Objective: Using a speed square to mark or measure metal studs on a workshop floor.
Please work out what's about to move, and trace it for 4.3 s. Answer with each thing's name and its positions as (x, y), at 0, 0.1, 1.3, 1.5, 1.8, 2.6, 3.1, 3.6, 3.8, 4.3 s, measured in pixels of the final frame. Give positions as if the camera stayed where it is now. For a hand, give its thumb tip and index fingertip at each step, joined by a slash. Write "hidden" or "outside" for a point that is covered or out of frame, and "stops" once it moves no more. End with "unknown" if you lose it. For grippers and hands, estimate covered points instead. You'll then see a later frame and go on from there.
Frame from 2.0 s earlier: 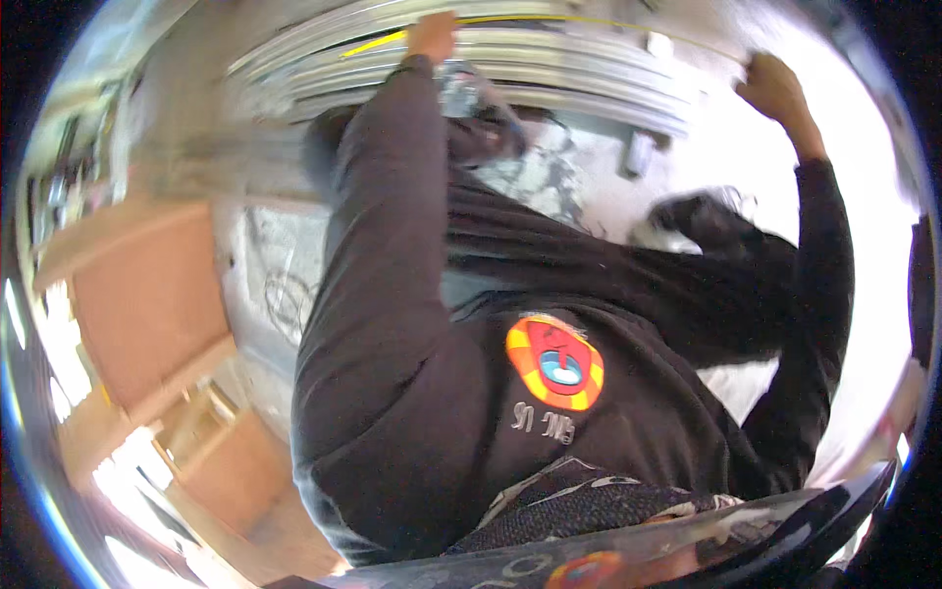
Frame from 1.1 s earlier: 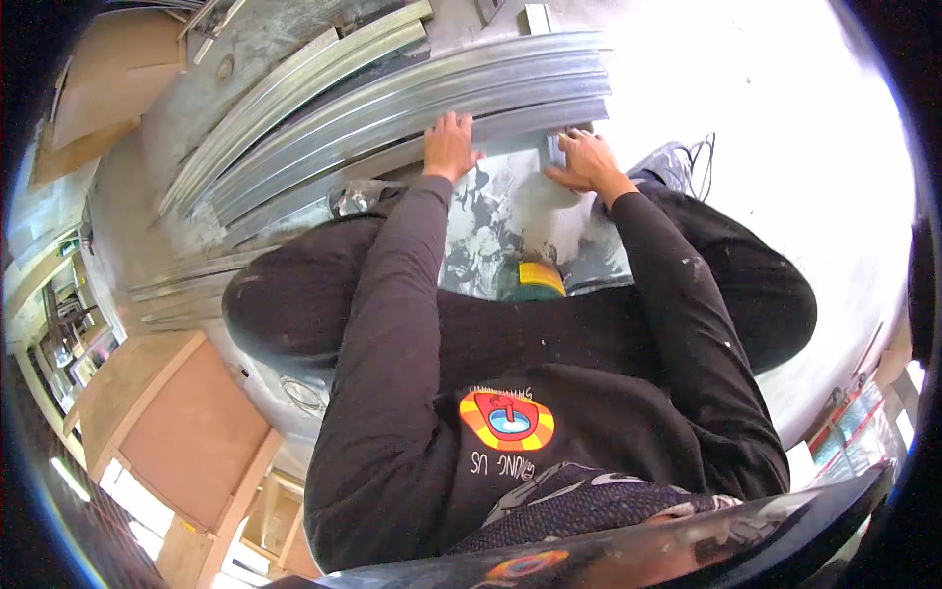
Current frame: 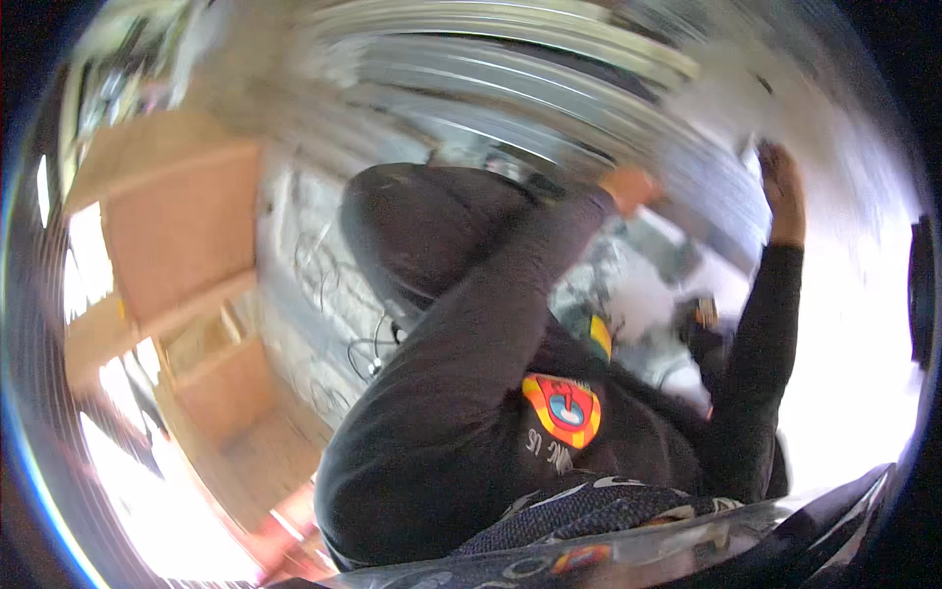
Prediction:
grey triangular speed square: hidden hidden (737, 226) (731, 217) (714, 222) (705, 221) (713, 224) (720, 230) (722, 228) (728, 236)
long galvanized metal stud: (581, 159) (578, 147) (638, 167) (637, 163) (635, 176) (635, 179) (636, 177) (632, 177) (631, 175) (636, 181)
left hand: (643, 204)/(654, 191) (642, 192)/(655, 179) (702, 248)/(710, 207) (700, 236)/(697, 192) (698, 249)/(708, 206) (698, 246)/(706, 194) (704, 248)/(711, 195) (698, 248)/(707, 207) (699, 247)/(710, 207) (703, 254)/(711, 213)
right hand: (758, 149)/(759, 144) (786, 176)/(790, 173) (684, 264)/(691, 261) (713, 271)/(704, 271) (728, 258)/(721, 251) (739, 267)/(723, 269) (741, 278)/(732, 278) (763, 285)/(763, 282) stops

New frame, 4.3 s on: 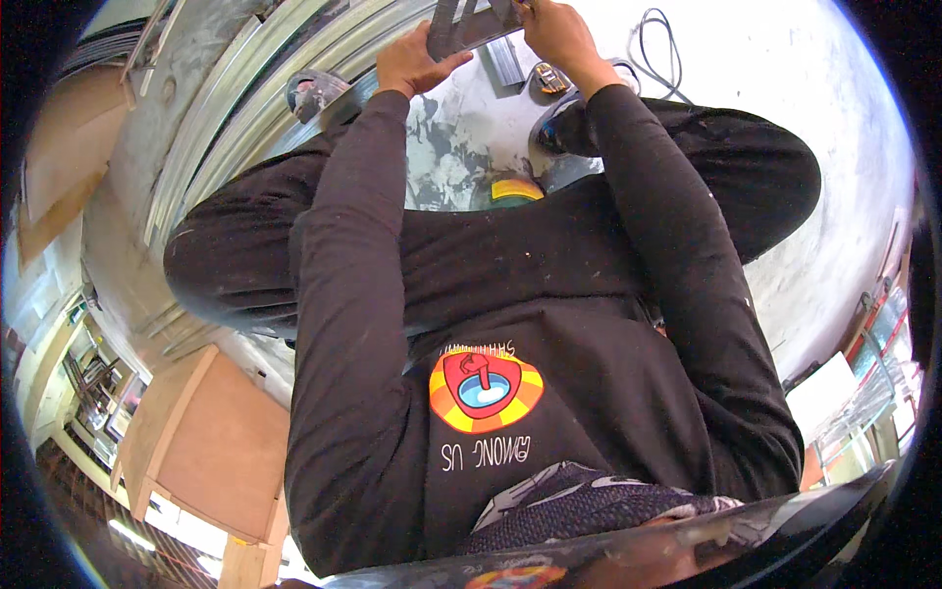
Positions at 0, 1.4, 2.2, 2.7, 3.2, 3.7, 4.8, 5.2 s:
grey triangular speed square: (465, 22) (465, 14) (456, 30) (465, 14) (465, 7) (456, 12) (433, 34) (424, 38)
long galvanized metal stud: (362, 91) (351, 96) (347, 109) (355, 103) (358, 94) (347, 109) (340, 98) (337, 99)
clear safety glasses with black arms: hidden hidden hidden hidden hidden (784, 172) (791, 192) (791, 192)
left hand: (469, 55)/(437, 30) (453, 85)/(431, 66) (445, 90)/(407, 37) (454, 67)/(422, 37) (453, 63)/(422, 31) (442, 66)/(412, 38) (439, 53)/(418, 46) (430, 52)/(412, 48)
right hand: (523, 3)/outside (496, 27)/(494, 36) (496, 36)/(526, 39) (845, 262)/(842, 195) unknown

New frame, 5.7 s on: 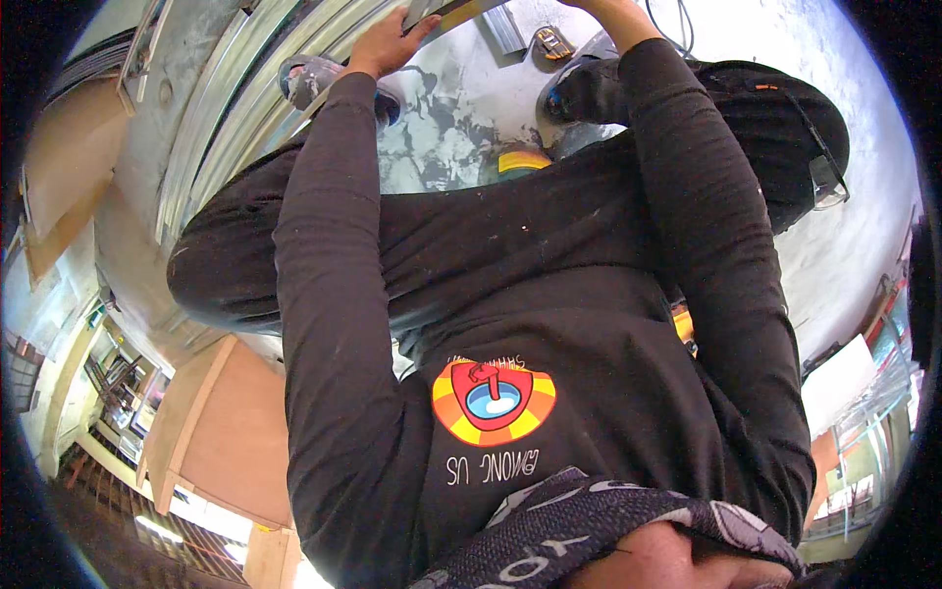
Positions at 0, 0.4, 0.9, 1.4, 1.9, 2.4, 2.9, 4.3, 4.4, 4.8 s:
grey triangular speed square: (422, 10) (424, 9) (435, 7) (438, 10) (437, 11) (423, 17) (435, 12) (466, 10) (457, 12) (458, 3)
left hand: (434, 20)/(412, 14) (436, 23)/(409, 17) (444, 27)/(411, 16) (448, 40)/(407, 29) (443, 38)/(410, 18) (441, 32)/(419, 16) (437, 32)/(427, 24) (452, 40)/(432, 27) (445, 42)/(425, 28) (448, 41)/(420, 24)

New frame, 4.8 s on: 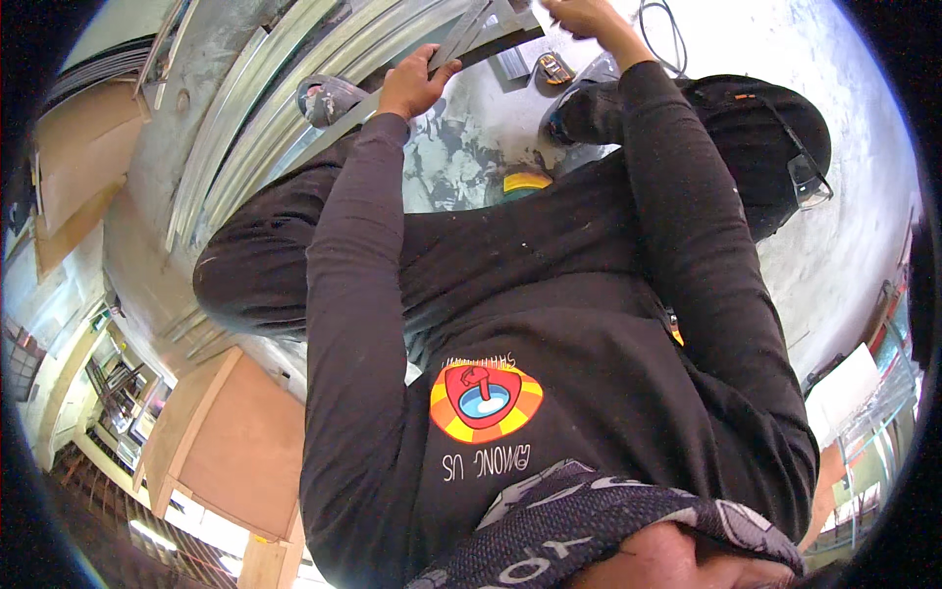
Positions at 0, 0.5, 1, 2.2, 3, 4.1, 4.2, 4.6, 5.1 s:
grey triangular speed square: (468, 29) (455, 20) (433, 35) (431, 32) (440, 29) (426, 0) outside (418, 3) outside
long galvanized metal stud: (362, 109) (345, 111) (348, 114) (349, 112) (356, 114) (417, 77) stops
long galvanized metal stud: hidden hidden hidden hidden hidden outside outside outside (324, 53)
left hand: (459, 65)/(433, 48) (441, 54)/(417, 42) (442, 55)/(422, 37) (443, 54)/(418, 37) (450, 53)/(424, 36) (409, 38)/(408, 38) (403, 37)/(402, 34) (409, 47)/(380, 35) (409, 22)/(372, 1)
right hand: (540, 2)/(557, 21) (525, 11)/(529, 6) (527, 12)/outside (532, 2)/outside outside outside outside outside outside

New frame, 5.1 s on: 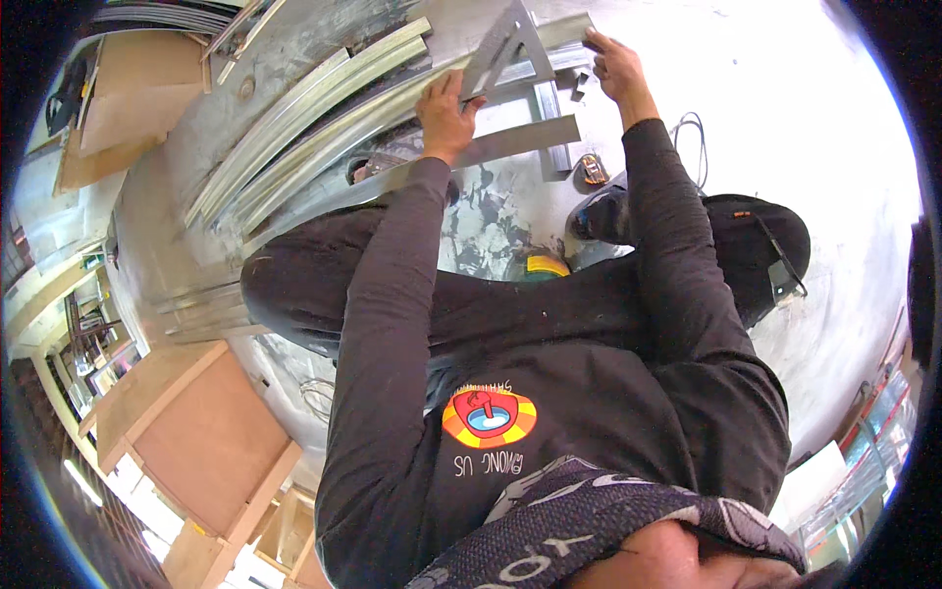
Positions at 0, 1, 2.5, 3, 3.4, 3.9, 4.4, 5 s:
grey triangular speed square: (509, 53) (552, 104) (553, 106) (554, 106) (553, 106) (556, 106) (551, 104) (548, 96)
long galvanized metal stud: (405, 103) (419, 150) (417, 150) (419, 150) (417, 152) (417, 151) (416, 152) (399, 158)
left hand: (483, 99)/(457, 69) (514, 148)/(508, 104) (521, 150)/(512, 108) (523, 150)/(512, 109) (518, 146)/(509, 107) (521, 150)/(511, 108) (520, 149)/(506, 107) (514, 145)/(504, 115)
right hand: (587, 31)/(583, 37) (597, 129)/(591, 136) (594, 148)/(596, 146) (640, 141)/(639, 130) (623, 146)/(619, 133) (617, 130)/(614, 121) (638, 159)/(630, 153) (616, 119)/(615, 101)

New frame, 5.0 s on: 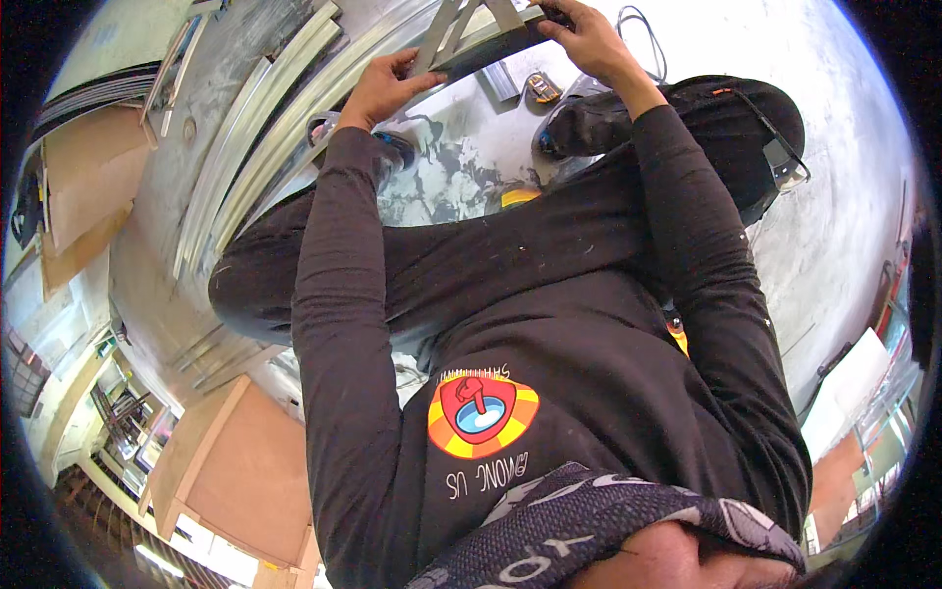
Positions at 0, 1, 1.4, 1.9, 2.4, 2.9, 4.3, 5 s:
grey triangular speed square: (465, 25) (452, 39) (478, 53) (455, 50) (496, 38) (482, 38) (464, 49) (466, 50)
long galvanized metal stud: (331, 133) (451, 71) (459, 84) (450, 84) (370, 110) (360, 125) (468, 80) (470, 81)
left hand: (444, 82)/(429, 59) (435, 66)/(429, 61) (441, 75)/(437, 77) (442, 77)/(435, 77) (478, 68)/(462, 68) (463, 84)/(441, 75) (449, 84)/(431, 73) (449, 85)/(431, 73)
right hand: (542, 23)/(536, 7) (545, 24)/(541, 12) (551, 39)/(551, 29) (551, 40)/(550, 27) (571, 30)/(567, 21) (558, 49)/(555, 26) (563, 15)/(561, 13) (548, 23)/(551, 28)

